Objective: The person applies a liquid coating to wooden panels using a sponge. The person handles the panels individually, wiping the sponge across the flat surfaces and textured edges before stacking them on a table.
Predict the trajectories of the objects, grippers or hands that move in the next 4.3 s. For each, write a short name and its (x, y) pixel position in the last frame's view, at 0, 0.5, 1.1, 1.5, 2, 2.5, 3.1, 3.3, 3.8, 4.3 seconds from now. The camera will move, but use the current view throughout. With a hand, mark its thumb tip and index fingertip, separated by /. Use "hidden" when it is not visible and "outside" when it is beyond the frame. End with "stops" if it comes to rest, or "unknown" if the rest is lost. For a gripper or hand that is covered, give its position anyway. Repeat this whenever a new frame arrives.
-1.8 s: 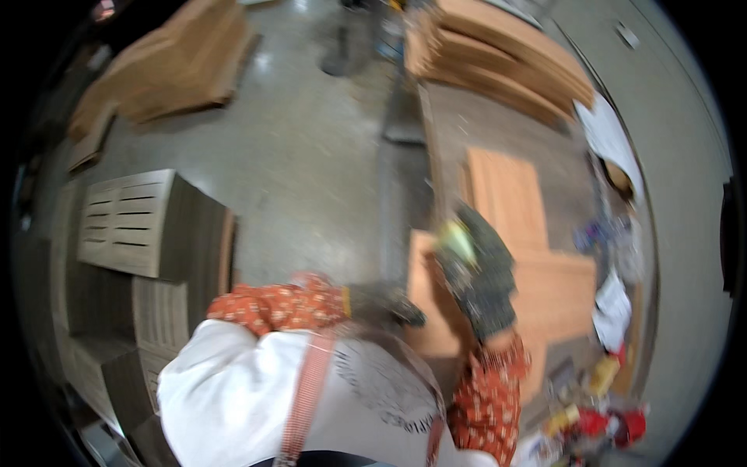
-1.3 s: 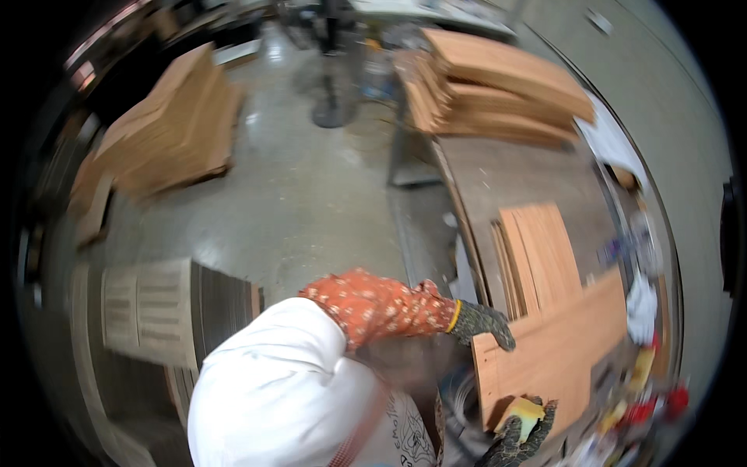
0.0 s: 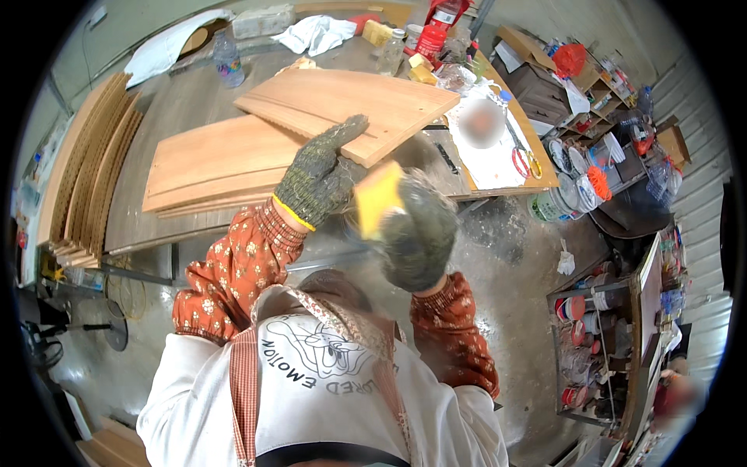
wooden panel with scalloped edge: (348, 107) (351, 95) (331, 123) (313, 130) (251, 167) (247, 151) (258, 124) (255, 147) (242, 155) (241, 129)
yellow sponge: (378, 198) (360, 160) (433, 163) (437, 154) (311, 215) (250, 111) (224, 199) (291, 57) (252, 83) (231, 258)
left hand: (362, 167)/(359, 124) (367, 153)/(367, 117) (335, 158)/(344, 152) (315, 200)/(322, 176) (263, 235)/(254, 216) (257, 233)/(239, 218) (288, 262)/(254, 219) (274, 268)/(249, 235) (248, 249)/(235, 232) (234, 211)/(222, 183)
right hand: (370, 227)/(373, 204) (364, 204)/(354, 178) (418, 170)/(463, 143) (435, 153)/(454, 131) (313, 217)/(316, 178) (244, 128)/(255, 68) (242, 200)/(208, 165) (286, 63)/(285, 36) (244, 90)/(244, 55) (255, 257)/(223, 212)

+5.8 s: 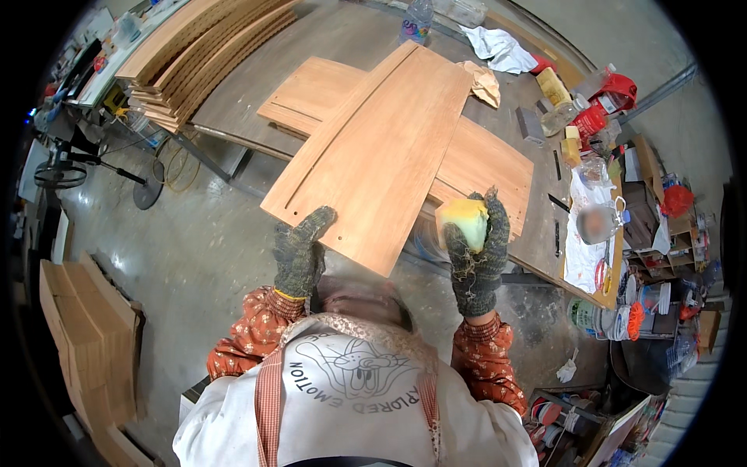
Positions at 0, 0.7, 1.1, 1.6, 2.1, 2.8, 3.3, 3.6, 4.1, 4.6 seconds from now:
wooden panel with scalloped edge: (376, 149) (424, 158) (472, 178) (489, 200) (509, 219) (505, 212) (456, 179) (453, 177) (429, 175) (383, 182)
yellow sponge: (462, 221) (485, 267) (512, 279) (425, 270) (453, 279) (546, 282) (477, 282) (465, 271) (382, 274) (438, 209)
left hand: (319, 234)/(328, 212) (386, 228)/(383, 196) (368, 257)/(386, 244) (411, 242)/(429, 205) (435, 239)/(460, 203) (420, 237)/(439, 206) (359, 214)/(372, 188) (342, 225)/(352, 187) (349, 241)/(349, 215) (293, 233)/(287, 211)
right hand: (452, 229)/(490, 197) (463, 275)/(515, 259) (496, 278)/(539, 273) (414, 278)/(458, 261) (446, 283)/(494, 276) (525, 283)/(547, 274) (472, 291)/(493, 276) (453, 279)/(487, 264) (370, 292)/(400, 265) (422, 215)/(448, 188)

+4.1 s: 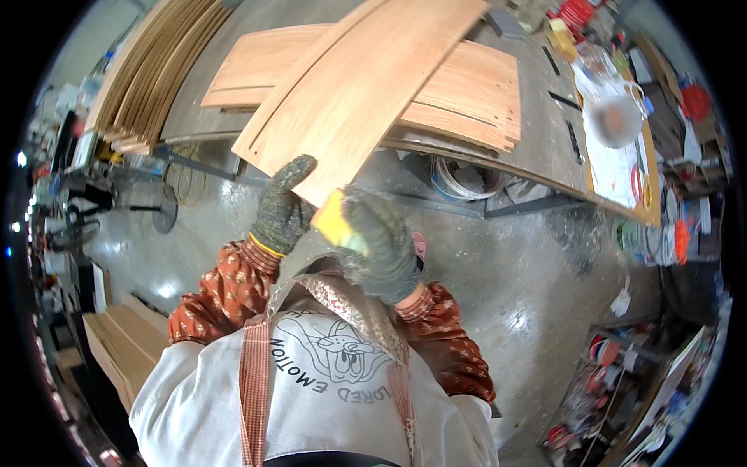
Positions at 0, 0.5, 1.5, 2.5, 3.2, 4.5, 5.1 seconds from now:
wooden panel with scalloped edge: (356, 91) (304, 117) (315, 51) (292, 64) (263, 73) (336, 66) (386, 84)
yellow sponge: (336, 221) (411, 122) (211, 224) (540, 26) (413, 169) (573, 82) (573, 82)
left hand: (311, 196)/(306, 168) (254, 205)/(248, 185) (217, 185)/(222, 173) (226, 191)/(216, 156) (241, 146)/(263, 147) (210, 230)/(205, 214) (187, 84)/(190, 92)
right hand: (336, 245)/(346, 203) (367, 139)/(384, 97) (231, 197)/(191, 163) (522, 12)/(536, 1) (389, 191)/(374, 156) (467, 53)/(476, 18) (495, 141)/(535, 111)

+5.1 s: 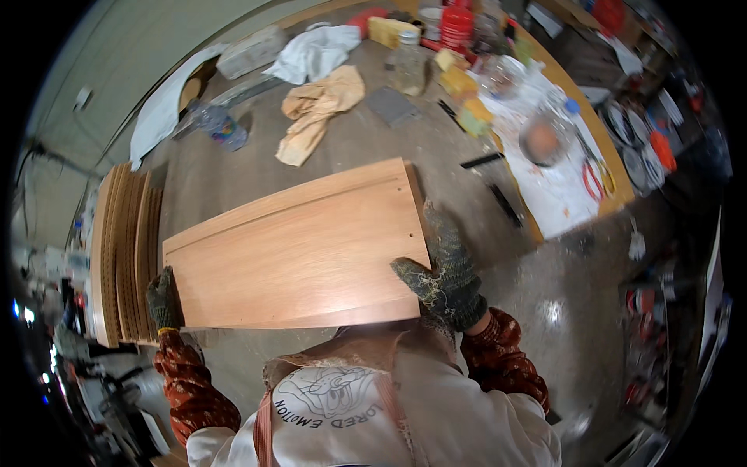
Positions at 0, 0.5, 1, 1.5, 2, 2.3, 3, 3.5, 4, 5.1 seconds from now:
wooden panel with scalloped edge: (298, 257) (331, 265) (344, 265) (356, 282) (349, 276) (380, 307) (376, 250) (355, 267) (320, 262) (209, 300)
yellow sponge: (474, 117) (474, 117) (460, 105) (458, 229) (425, 330) (468, 187) (463, 261) (497, 177) hidden hidden
left hand: (166, 274)/(171, 277) (262, 261)/(256, 244) (366, 345)/(359, 330) (389, 321)/(385, 311) (369, 313)/(371, 302) (379, 313)/(372, 294) (404, 269)/(394, 232) (386, 273)/(378, 261) (417, 303)/(416, 299) (196, 353)/(191, 352)
right hand: (399, 264)/(426, 211) (453, 262)/(460, 228) (455, 123)/(461, 92) (465, 243)/(463, 197) (454, 334)/(434, 339) (474, 199)/(479, 157) (480, 294)/(462, 293) (502, 190)/(494, 170) (426, 213)/(413, 183) (259, 174)/(260, 156)

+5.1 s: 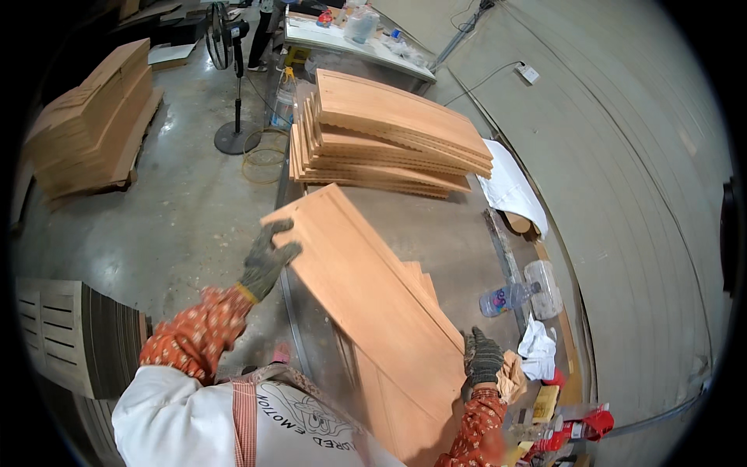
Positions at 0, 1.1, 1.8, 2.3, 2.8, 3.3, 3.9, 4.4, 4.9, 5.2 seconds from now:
wooden panel with scalloped edge: (373, 304) (353, 280) (350, 248) (382, 119) (394, 111) (403, 121) stops
yellow sponge: hidden hidden hidden hidden hidden hidden (502, 454) (502, 454) (494, 457) (487, 450)
wooden panel with scalloped edge: (391, 403) (391, 403) (391, 403) (391, 403) (391, 403) (391, 403) (391, 403) (391, 403) (391, 403) (401, 382)
left hand: (296, 248)/(291, 229) (286, 218)/(295, 220) (238, 191)/(248, 177) (279, 89)/(284, 86) (293, 108)/(299, 95) (260, 147)/(268, 136) (323, 267)/(333, 251) (331, 266)/(340, 248) (332, 276)/(342, 259) (320, 259)/(321, 240)
right hand: (466, 337)/(476, 331) (468, 321)/(470, 314) (473, 329)/(482, 314) (482, 182)/(488, 173) (426, 157)/(438, 145) (331, 226)/(350, 206) (452, 441)/(469, 440) (444, 441)/(459, 442) outside/(501, 459) (483, 463)/(492, 447)

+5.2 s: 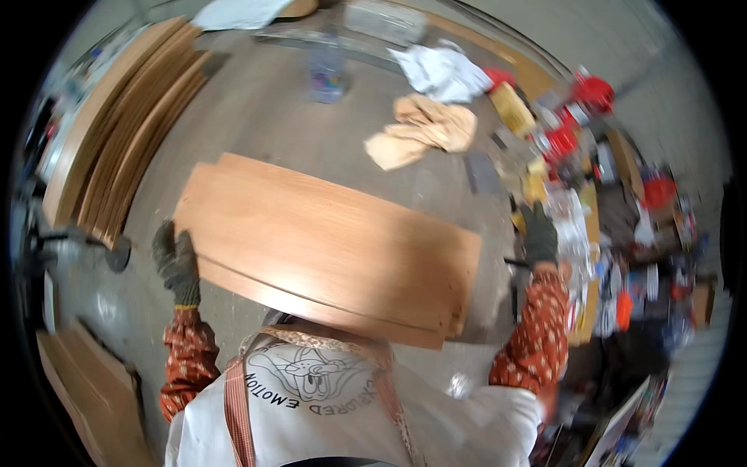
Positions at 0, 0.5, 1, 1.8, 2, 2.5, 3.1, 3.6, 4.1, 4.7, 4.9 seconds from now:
yellow sponge: (522, 215) (420, 142) (125, 78) (105, 71) (43, 194) (89, 162) (84, 207) (94, 262) (79, 248) (65, 214) (71, 220)
wooden panel with scalloped edge: (321, 251) (269, 241) (285, 217) stops
left hand: (184, 232)/(170, 222) (160, 220)/(153, 205) (61, 123)/(60, 112) (65, 137)/(67, 119) (64, 133)/(68, 113) (52, 161)/(51, 150) (58, 159)/(60, 146) (59, 134)/(63, 117) (61, 147)/(69, 129) (61, 146)/(70, 134) (60, 148)/(68, 135)
right hand: (533, 229)/(527, 205) (442, 144)/(460, 107) (141, 79)/(160, 45) (114, 76)/(116, 51) (66, 191)/(56, 160) (108, 160)/(115, 126) (109, 202)/(113, 171) (115, 261)/(124, 233) (92, 249)/(99, 230) (74, 219)/(68, 212) (75, 226)/(71, 216)

